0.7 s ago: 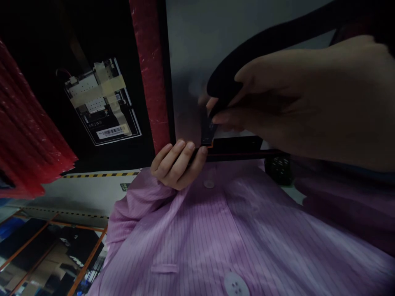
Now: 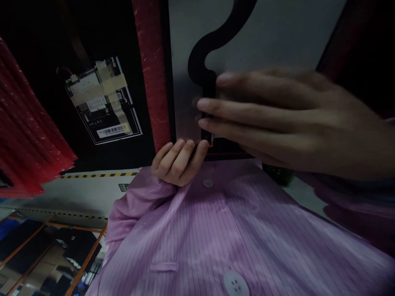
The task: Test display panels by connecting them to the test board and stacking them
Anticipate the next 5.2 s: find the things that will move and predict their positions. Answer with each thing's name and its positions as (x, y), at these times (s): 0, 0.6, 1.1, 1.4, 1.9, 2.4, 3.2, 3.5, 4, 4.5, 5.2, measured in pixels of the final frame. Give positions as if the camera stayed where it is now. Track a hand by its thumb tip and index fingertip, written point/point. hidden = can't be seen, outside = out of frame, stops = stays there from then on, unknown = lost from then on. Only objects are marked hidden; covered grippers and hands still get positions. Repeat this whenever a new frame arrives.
left hand: (198, 154)/(193, 145) (200, 162)/(187, 150) (202, 163)/(198, 147) (205, 164)/(206, 151) (197, 154)/(182, 146) (201, 159)/(206, 143) (199, 160)/(200, 146) (200, 161)/(203, 145) (200, 160)/(204, 149) (202, 163)/(203, 143) (199, 162)/(188, 155)
right hand: (229, 131)/(202, 129) (231, 143)/(195, 148) (230, 147)/(207, 129) (227, 147)/(203, 138) (226, 147)/(202, 136) (225, 148)/(205, 144) (227, 148)/(204, 136) (226, 148)/(208, 136) (226, 148)/(204, 135) (227, 147)/(202, 148) (230, 150)/(205, 138)

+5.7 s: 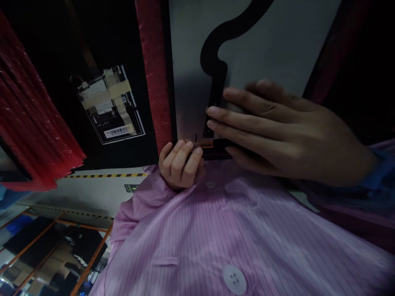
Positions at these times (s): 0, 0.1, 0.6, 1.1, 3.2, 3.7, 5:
black S-shaped flex cable: (209, 56) (212, 53) (193, 47) (178, 26) (173, 28) (178, 36) (199, 54)
left hand: (201, 161)/(198, 150) (200, 161)/(200, 152) (182, 147)/(187, 136) (167, 125)/(172, 124) unknown
right hand: (224, 147)/(209, 123) (224, 146)/(210, 122) (212, 145)/(197, 121) (203, 138)/(179, 108) (198, 134)/(184, 103) (203, 140)/(184, 110) (216, 144)/(197, 124)

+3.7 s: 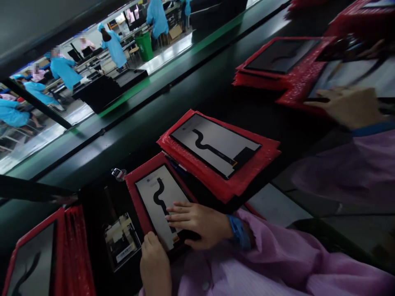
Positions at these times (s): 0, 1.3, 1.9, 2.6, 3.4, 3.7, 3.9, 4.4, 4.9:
black S-shaped flex cable: (156, 198) (163, 203) (164, 203) (165, 211) (167, 202) (167, 206) (167, 205) (163, 207) (158, 206)
left hand: (149, 245)/(158, 243) (149, 235)/(155, 245) (175, 261)/(175, 254) (185, 262)/(184, 249) (183, 259)/(184, 247) (184, 259)/(184, 248) (187, 264)/(185, 252) (185, 259)/(183, 246) (173, 246)/(164, 230)
right hand: (185, 243)/(167, 226) (190, 243)/(173, 231) (191, 247)/(173, 231) (194, 249)/(175, 243) (191, 247)/(176, 232) (192, 249)/(177, 238) (192, 248)/(177, 237) (191, 246)/(176, 232) (193, 222)/(193, 200)

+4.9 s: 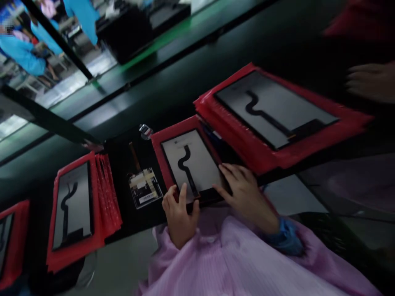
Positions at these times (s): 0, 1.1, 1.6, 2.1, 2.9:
black S-shaped flex cable: (181, 164) (175, 163) (175, 163) (186, 172) (195, 212)
display panel on red bubble wrap: (192, 163) (192, 163) (192, 163) (192, 163) (201, 174)
left hand: (191, 197)/(183, 184) (186, 197)/(193, 188) unknown
right hand: (214, 182)/(217, 164) (173, 173)/(168, 155) (175, 168)/(172, 154) unknown

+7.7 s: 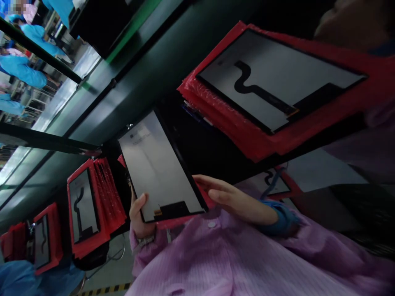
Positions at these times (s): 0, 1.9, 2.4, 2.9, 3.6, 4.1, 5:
display panel on red bubble wrap: (157, 169) (159, 154) (163, 159) (174, 161) (174, 165) (165, 110) hidden
right hand: (203, 192)/(181, 180) (165, 133)/(160, 118) (164, 134)/(162, 121) (170, 125)/(169, 137) (178, 134)/(180, 129) (234, 153)/(228, 152) unknown

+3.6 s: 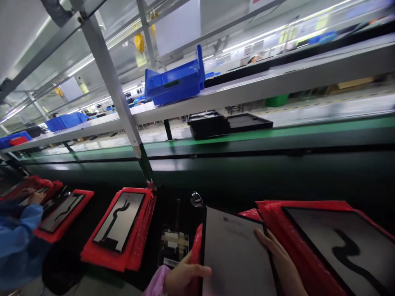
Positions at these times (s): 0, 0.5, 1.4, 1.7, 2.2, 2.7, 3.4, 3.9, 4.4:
black S-shaped flex cable: hidden hidden hidden hidden hidden (242, 223) (242, 234) hidden hidden
display panel on red bubble wrap: (236, 259) (262, 208) hidden hidden hidden hidden hidden hidden hidden
left hand: (212, 284)/(206, 248) (242, 210)/(232, 200) outside outside (240, 243)/(238, 231) (229, 239)/(237, 237) (217, 233)/(227, 236) unknown
right hand: (254, 234)/(252, 230) outside unknown

